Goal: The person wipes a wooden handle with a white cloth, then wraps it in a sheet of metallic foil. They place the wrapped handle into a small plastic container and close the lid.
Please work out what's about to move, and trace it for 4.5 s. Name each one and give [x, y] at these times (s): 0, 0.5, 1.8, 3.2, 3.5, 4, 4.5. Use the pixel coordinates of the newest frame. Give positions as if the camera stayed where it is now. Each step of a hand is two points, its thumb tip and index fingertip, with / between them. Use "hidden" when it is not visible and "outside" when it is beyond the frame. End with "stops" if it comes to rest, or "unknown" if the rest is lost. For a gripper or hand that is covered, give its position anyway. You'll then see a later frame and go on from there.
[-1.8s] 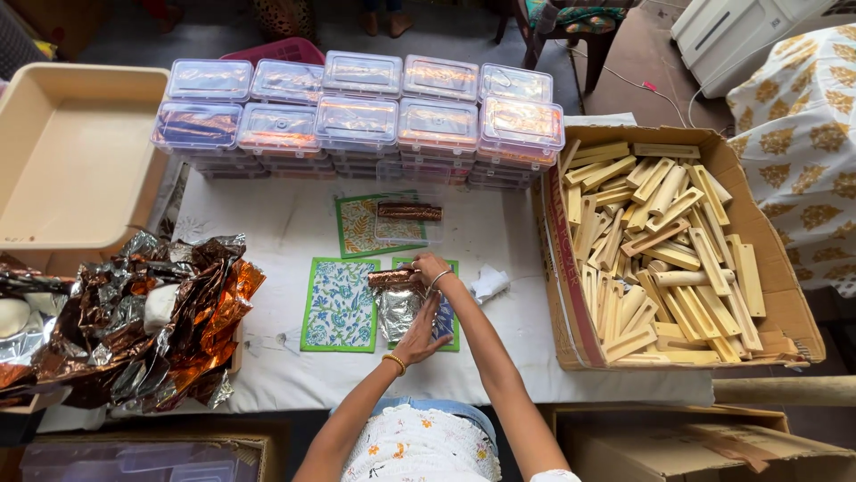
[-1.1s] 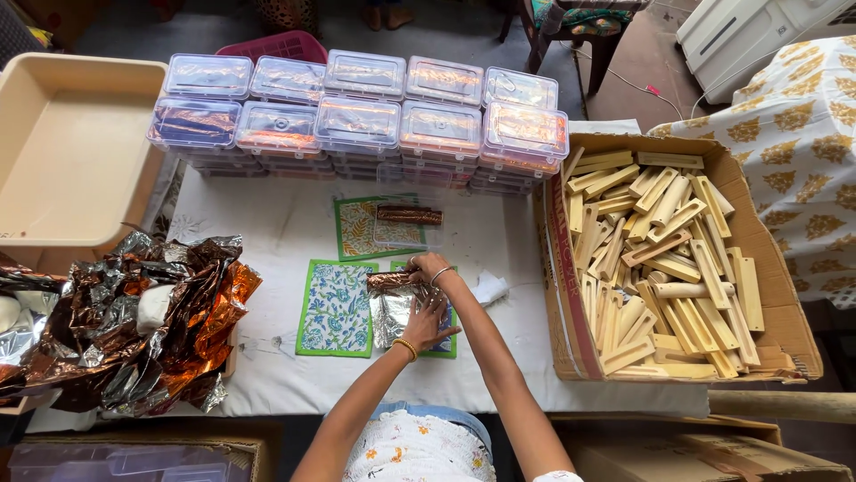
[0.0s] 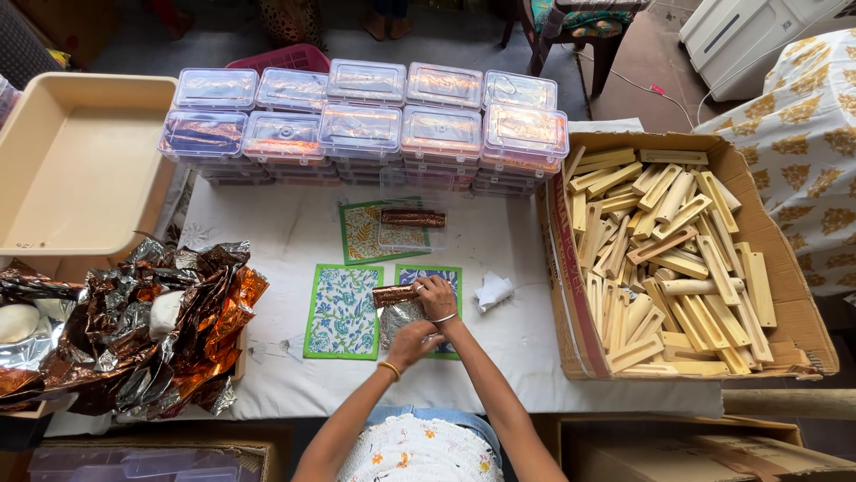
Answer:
left hand: [444, 342]/[441, 333] [397, 303]/[398, 279] [399, 294]/[401, 289] [398, 293]/[403, 285] [403, 296]/[404, 288] [399, 306]/[407, 283] [401, 305]/[402, 291]

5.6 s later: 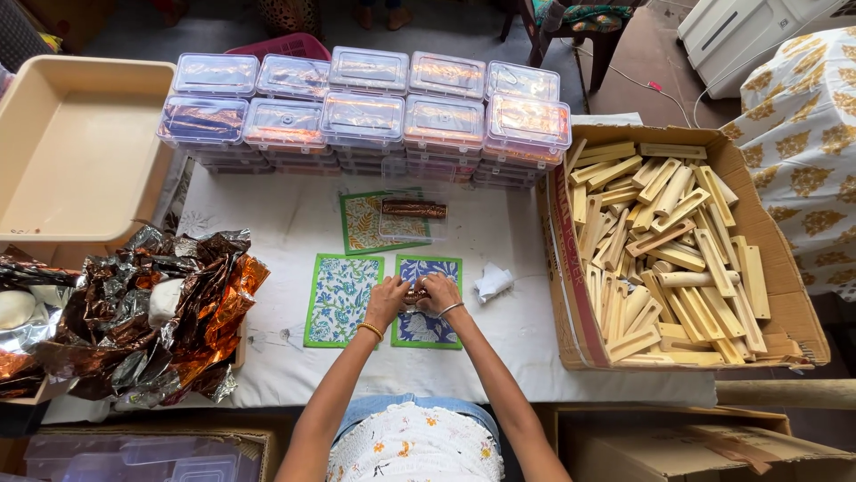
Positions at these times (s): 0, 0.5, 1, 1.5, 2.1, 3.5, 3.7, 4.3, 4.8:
copper foil-wrapped handle: [413, 295] [415, 299] [415, 306] [419, 283] [420, 215] [416, 229] [417, 243] [405, 272] [402, 276]
clear plastic container with hinged lid: [413, 222] [413, 222] [413, 222] [413, 222] [413, 222] [414, 228] [414, 241] [406, 269] [405, 271]
left hand: [405, 302]/[407, 289] [410, 304]/[408, 290] [409, 319]/[407, 297] [407, 292]/[408, 271] [398, 218]/[403, 203] [402, 221]/[378, 209] [402, 234]/[375, 218] [387, 268]/[369, 256] [383, 267]/[387, 256]
right hand: [418, 305]/[417, 286] [413, 310]/[416, 288] [420, 320]/[419, 298] [419, 299]/[420, 279] [426, 224]/[435, 210] [447, 222]/[453, 213] [447, 237]/[453, 229] [423, 268]/[424, 260] [406, 275]/[412, 270]

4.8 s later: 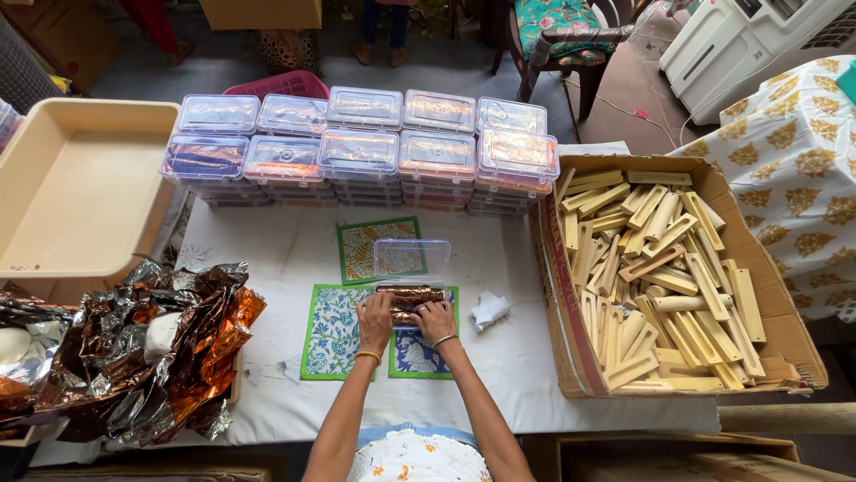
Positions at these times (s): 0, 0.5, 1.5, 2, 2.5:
left hand: [387, 305]/[392, 294] [407, 313]/[393, 306] [408, 315]/[391, 288] [409, 325]/[369, 289] [397, 315]/[395, 293]
right hand: [411, 314]/[416, 308] [413, 311]/[421, 301] [438, 259]/[462, 239] [443, 311]/[441, 290] [430, 331]/[441, 294]

